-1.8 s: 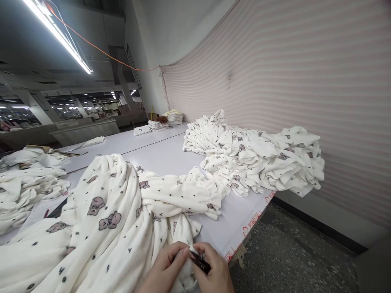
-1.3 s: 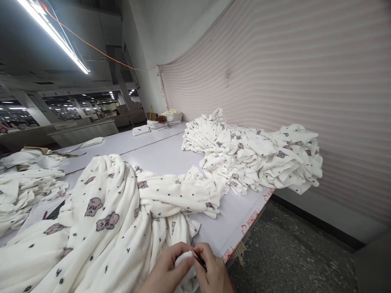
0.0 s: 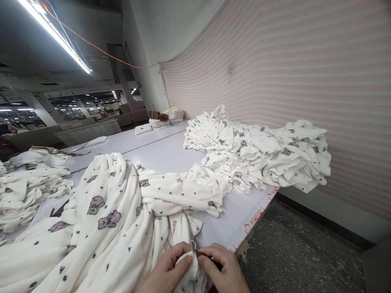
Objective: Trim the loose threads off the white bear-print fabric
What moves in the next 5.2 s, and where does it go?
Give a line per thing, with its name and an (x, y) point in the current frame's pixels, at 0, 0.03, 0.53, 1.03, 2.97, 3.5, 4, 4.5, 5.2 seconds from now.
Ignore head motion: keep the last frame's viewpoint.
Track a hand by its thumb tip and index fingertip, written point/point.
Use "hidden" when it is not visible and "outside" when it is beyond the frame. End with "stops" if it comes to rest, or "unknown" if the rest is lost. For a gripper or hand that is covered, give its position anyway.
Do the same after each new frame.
black thread snips: (209, 258) (211, 258) (218, 271) (205, 280) (185, 290) (197, 275) (184, 238) (204, 243) (205, 278)
white bear-print fabric: (126, 225) (127, 225) (126, 227) (125, 233) outside (86, 290) (95, 245) (100, 262) (97, 268)
left hand: (193, 254)/(195, 257) (194, 253)/(195, 256) (176, 272)/(187, 273) (174, 264)/(171, 270) (121, 204)/(126, 200) outside outside unknown
right hand: (200, 256)/(195, 254) (200, 255)/(196, 250) (203, 276)/(202, 254) (199, 284)/(194, 270) (172, 290)/outside (180, 281)/(181, 277) (187, 242)/(182, 236) (192, 241)/(193, 250) (194, 270)/(189, 272)

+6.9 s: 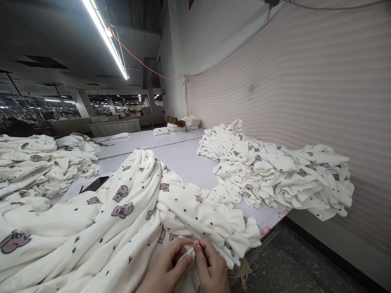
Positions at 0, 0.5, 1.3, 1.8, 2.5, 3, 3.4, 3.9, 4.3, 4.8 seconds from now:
black thread snips: (203, 252) (206, 264) (232, 249) (245, 250) (220, 261) (225, 260) (226, 260) (232, 234) (242, 207) (239, 224)
white bear-print fabric: (130, 228) (129, 230) (140, 220) (142, 221) (143, 220) (142, 220) (144, 218) (150, 214) (141, 217) (144, 215)
left hand: (192, 253)/(191, 249) (195, 251)/(191, 258) (176, 224)/(173, 226) (204, 265)/(211, 261) (210, 248)/(208, 262) (208, 246)/(206, 257) (209, 246)/(207, 253) (146, 195)/(144, 199) unknown
right hand: (196, 246)/(191, 252) (199, 265)/(196, 255) (234, 252)/(231, 244) (232, 244)/(229, 254) (211, 256)/(210, 255) (213, 255)/(211, 252) (216, 248)/(212, 249) (229, 232)/(223, 217) (230, 208)/(226, 209) (227, 215)/(227, 228)

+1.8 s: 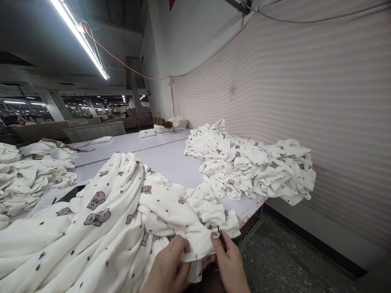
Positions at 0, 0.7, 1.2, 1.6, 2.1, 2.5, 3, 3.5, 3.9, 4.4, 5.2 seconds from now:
black thread snips: (222, 240) (197, 253) (203, 252) (205, 252) (213, 227) (222, 201) (216, 216) (194, 236) (196, 233) (197, 242) (200, 235)
white bear-print fabric: (119, 226) (119, 224) (119, 225) (121, 222) (127, 218) (120, 222) (121, 219) (120, 220) (120, 219) stops
left hand: (184, 261)/(190, 255) (187, 243)/(186, 256) (185, 241)/(185, 252) (187, 241)/(185, 248) (123, 198)/(120, 203) unknown
right hand: (210, 236)/(208, 246) (190, 250)/(189, 249) (192, 249)/(191, 247) (196, 242)/(193, 244) (210, 226)/(205, 212) (211, 203)/(208, 204) (206, 209)/(206, 222) (190, 240)/(184, 231) (189, 236)/(184, 228) (191, 231)/(188, 221) (193, 236)/(190, 230)

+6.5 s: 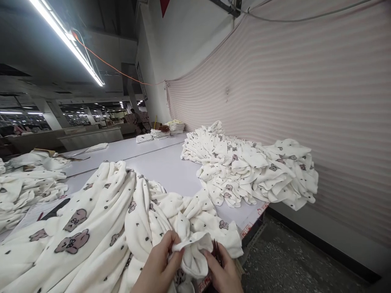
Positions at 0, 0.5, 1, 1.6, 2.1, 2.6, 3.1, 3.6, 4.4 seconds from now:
black thread snips: (218, 253) (206, 258) (211, 270) (202, 281) (204, 255) (194, 265) (197, 267) (240, 243) (214, 248)
white bear-print fabric: (112, 236) (107, 242) (107, 243) (107, 244) (107, 241) (108, 240) (106, 240) (115, 232) (109, 239)
left hand: (182, 247)/(177, 255) (179, 268)/(188, 252) (170, 274)/(169, 280) (169, 276)/(175, 284) (179, 259)/(175, 265) (179, 250)/(178, 263) (182, 256)/(183, 258) (179, 264)/(169, 273) (188, 269)/(184, 262)
right hand: (207, 248)/(208, 243) (194, 254)/(192, 254) (202, 264)/(197, 259) (194, 281)/(185, 273) (196, 256)/(195, 256) (186, 254)/(183, 259) (188, 267)/(185, 259) (231, 240)/(232, 237) (206, 245)/(204, 250)

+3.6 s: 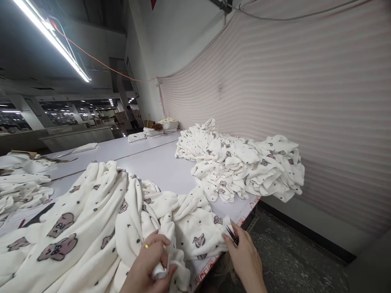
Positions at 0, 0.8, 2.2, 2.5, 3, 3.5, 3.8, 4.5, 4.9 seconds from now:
black thread snips: (233, 236) (207, 243) (197, 272) (199, 270) (202, 262) (191, 264) (184, 268) (191, 262) (192, 263)
white bear-print fabric: (104, 236) (98, 243) (91, 251) (91, 251) (92, 250) (90, 248) stops
left hand: (173, 262)/(163, 272) (182, 266)/(178, 260) (172, 270)/(182, 265) (174, 268)/(184, 269) (178, 260)/(183, 259) (177, 258)/(178, 267) (181, 258)/(184, 261) (178, 255)/(182, 259) (181, 258)/(183, 267)
right hand: (225, 234)/(226, 231) (200, 241)/(198, 246) (196, 273)/(192, 275) (196, 274)/(191, 275) (196, 260)/(193, 253) (183, 260)/(177, 257) (186, 262)/(180, 250) (180, 262)/(178, 253) (180, 260)/(178, 254)

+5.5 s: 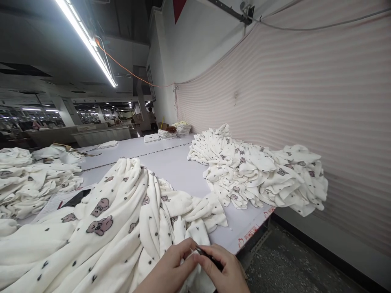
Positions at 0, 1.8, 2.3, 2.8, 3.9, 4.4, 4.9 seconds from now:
black thread snips: (210, 257) (211, 198) (223, 196) (217, 186) (215, 186) (214, 183) (209, 181)
white bear-print fabric: (125, 230) (141, 186) (135, 202) (137, 198) (143, 181) stops
left hand: (200, 252)/(198, 263) (195, 192)/(197, 198) unknown
right hand: (197, 254)/(194, 249) (205, 198)/(202, 195) (220, 197)/(215, 192) (212, 185)/(215, 194) (211, 187)/(217, 190) (211, 185)/(215, 190) (204, 181)/(201, 180)

